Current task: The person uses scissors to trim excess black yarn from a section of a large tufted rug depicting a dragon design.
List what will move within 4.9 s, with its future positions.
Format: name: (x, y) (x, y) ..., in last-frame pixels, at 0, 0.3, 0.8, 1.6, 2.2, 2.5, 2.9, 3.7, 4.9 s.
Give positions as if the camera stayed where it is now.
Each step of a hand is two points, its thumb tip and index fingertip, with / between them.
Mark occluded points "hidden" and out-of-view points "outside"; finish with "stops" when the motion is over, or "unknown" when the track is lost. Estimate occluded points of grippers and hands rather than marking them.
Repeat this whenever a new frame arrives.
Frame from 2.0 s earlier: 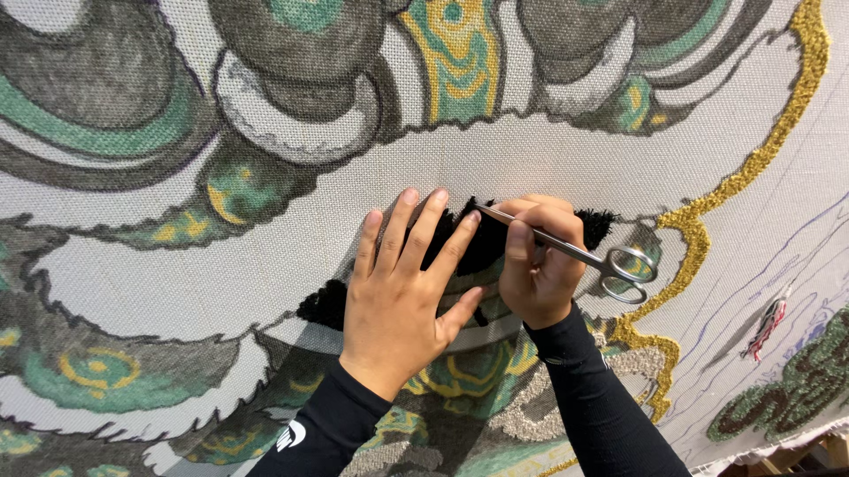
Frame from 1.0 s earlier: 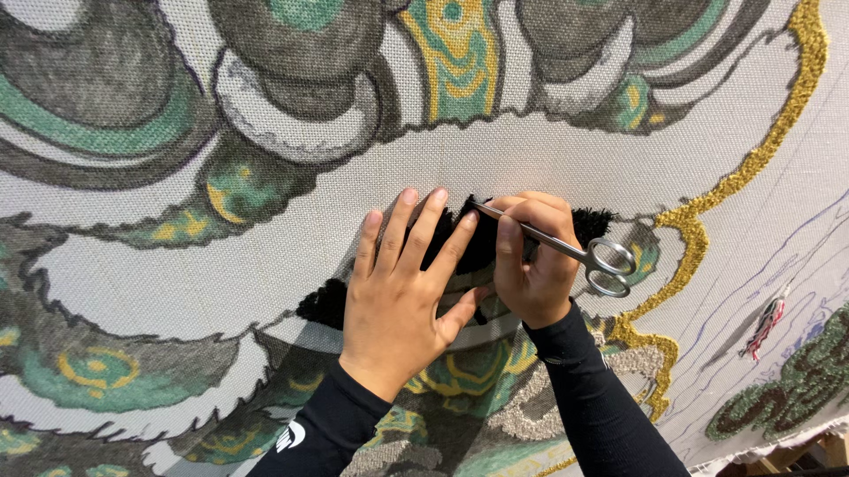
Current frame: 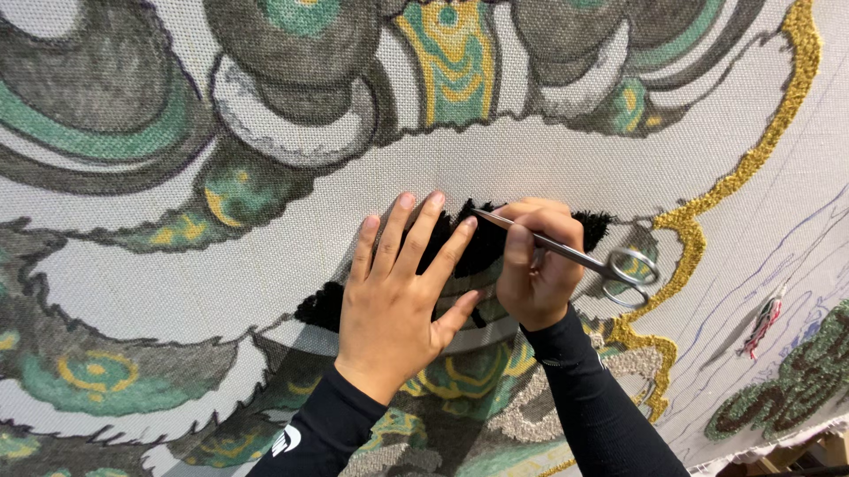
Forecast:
silver metal scissors: (570, 252) (563, 252) (565, 262) (557, 259) (551, 249) (570, 260) (542, 252) (563, 260) (548, 248)
left hand: (478, 294)/(472, 219) (475, 294)/(472, 220) (478, 297)/(469, 223) (478, 295)/(468, 224) (480, 300)/(455, 220) (476, 294)/(461, 214) (472, 296)/(461, 215) (475, 293)/(464, 218) (473, 298)/(452, 211)
right hand: (516, 226)/(522, 219) (507, 223)/(513, 217) (509, 231)/(520, 225) (504, 229)/(512, 221) (498, 219)/(501, 215) (514, 230)/(522, 224) (492, 221)/(494, 220) (509, 228)/(518, 223) (496, 221)/(502, 220)

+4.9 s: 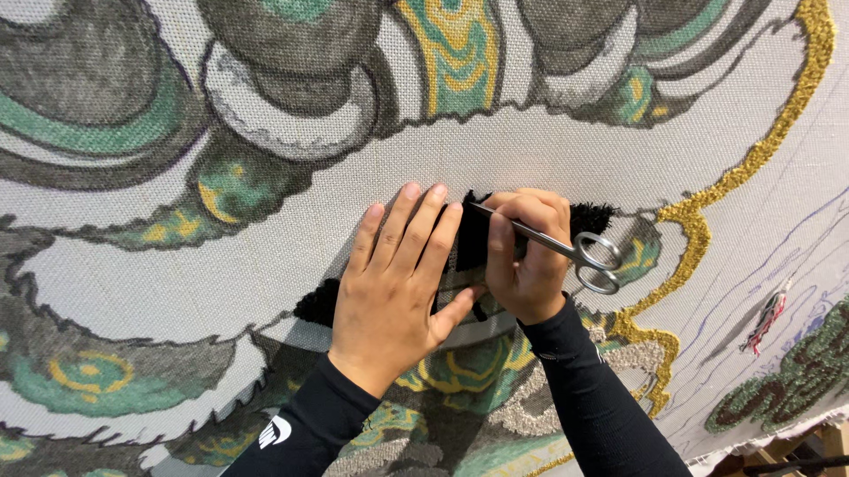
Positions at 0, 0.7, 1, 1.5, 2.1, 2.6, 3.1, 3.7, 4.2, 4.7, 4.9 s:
silver metal scissors: (552, 242) (570, 250) (561, 245) (569, 245) (544, 245) (562, 242) (594, 251) (542, 250) (562, 250) (562, 247) (541, 247)
left hand: (474, 294)/(453, 205) (479, 288)/(458, 204) (478, 289)/(461, 207) (480, 294)/(469, 211) (478, 296)/(465, 208) (471, 299)/(470, 211) (475, 295)/(476, 217) (473, 299)/(471, 220) stops
right hand: (498, 215)/(504, 214) (514, 221)/(522, 216) (508, 215)/(513, 214) (510, 217)/(518, 215) (486, 220)/(495, 207) (504, 223)/(507, 210) (542, 238)/(547, 221) (496, 224)/(496, 212) (507, 225)/(512, 215) (510, 224)/(515, 214) (498, 224)/(497, 212)

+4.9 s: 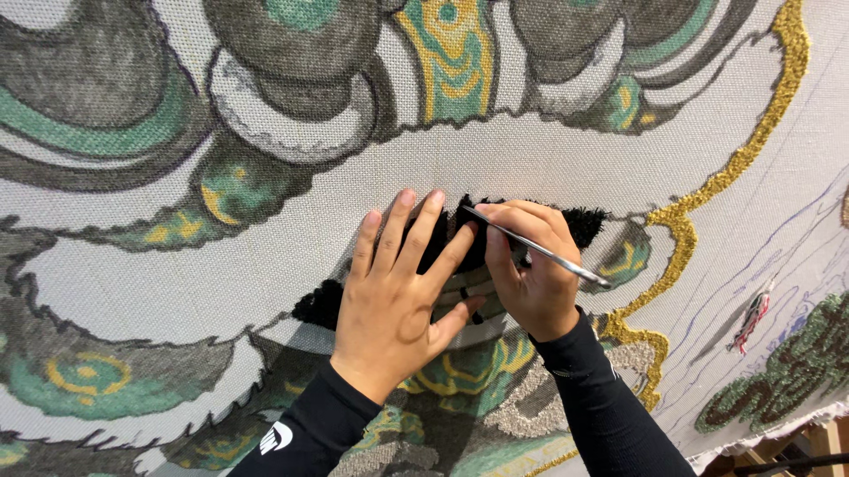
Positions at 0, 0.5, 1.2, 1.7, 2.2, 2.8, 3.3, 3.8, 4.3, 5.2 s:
silver metal scissors: (539, 248) (547, 249) (559, 253) (553, 250) (549, 251) (549, 251) (572, 253) (575, 254) (554, 250) (558, 245)
left hand: (472, 303)/(470, 227) (472, 301)/(470, 226) (478, 302)/(474, 225) (474, 305)/(473, 227) (472, 309)/(474, 227) (477, 307)/(475, 228) (479, 293)/(445, 222) (480, 294)/(473, 215) (477, 300)/(474, 222) (478, 298)/(471, 223)
right hand: (496, 226)/(495, 214) (498, 228)/(503, 217) (507, 230)/(514, 218) (501, 224)/(508, 215) (499, 225)/(504, 214) (499, 227)/(506, 216) (518, 229)/(528, 217) (524, 232)/(535, 221) (502, 225)/(509, 216) (508, 223)/(511, 215)

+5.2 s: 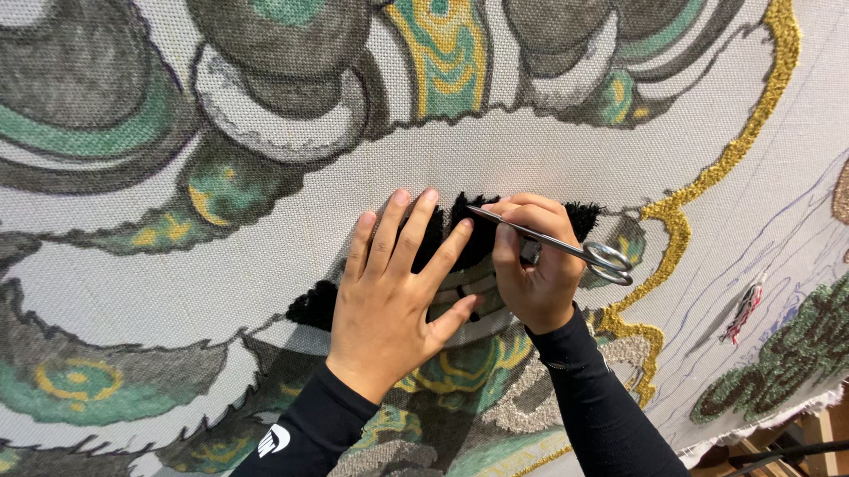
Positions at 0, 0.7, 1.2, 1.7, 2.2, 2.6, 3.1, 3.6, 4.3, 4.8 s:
left hand: (476, 297)/(468, 222) (479, 298)/(465, 222) (473, 301)/(467, 219) (479, 298)/(465, 217) (479, 306)/(463, 218) (485, 304)/(461, 218) (484, 302)/(462, 214) (487, 305)/(463, 216) (480, 300)/(452, 209) (482, 290)/(449, 198)
right hand: (504, 222)/(507, 213) (512, 224)/(521, 214) (494, 218)/(499, 207) (513, 225)/(522, 213) (497, 217)/(504, 208) (504, 213)/(512, 204) (514, 221)/(525, 208) (492, 214)/(497, 206) (510, 219)/(518, 211) (514, 224)/(524, 217)

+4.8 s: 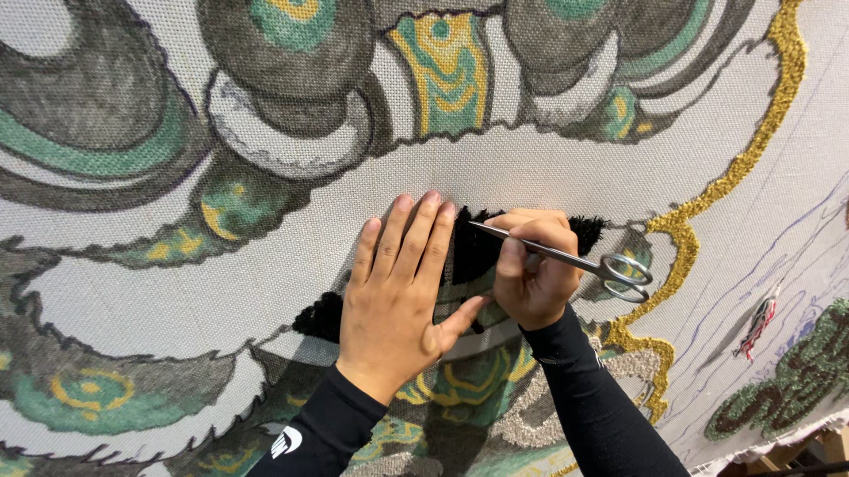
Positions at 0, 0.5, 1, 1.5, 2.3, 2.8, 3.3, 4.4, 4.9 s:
silver metal scissors: (565, 256) (542, 253) (537, 250) (555, 249) (559, 258) (534, 249) (537, 254) (555, 262) (535, 249)
right hand: (512, 233)/(521, 226) (494, 225)/(497, 221) (489, 224)/(493, 220) (506, 225)/(507, 221) (508, 231)/(513, 225) (485, 225)/(486, 220) (489, 225)/(494, 221) (503, 235)/(512, 228) (484, 226)/(486, 219)

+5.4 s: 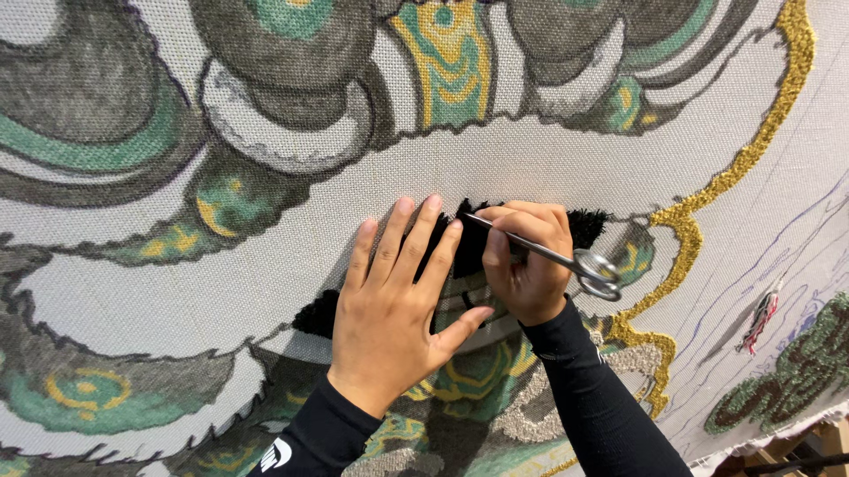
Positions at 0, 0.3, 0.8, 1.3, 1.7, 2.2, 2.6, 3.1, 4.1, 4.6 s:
left hand: (490, 311)/(456, 225) (480, 308)/(456, 221) (487, 303)/(448, 213) (476, 289)/(443, 201) (476, 296)/(441, 203) (475, 298)/(439, 210) stops
right hand: (496, 221)/(501, 218) (504, 224)/(510, 219) (486, 225)/(494, 216) (496, 234)/(504, 228) (484, 221)/(484, 215) (501, 231)/(511, 222) (483, 220)/(482, 213) (496, 226)/(501, 223) stops

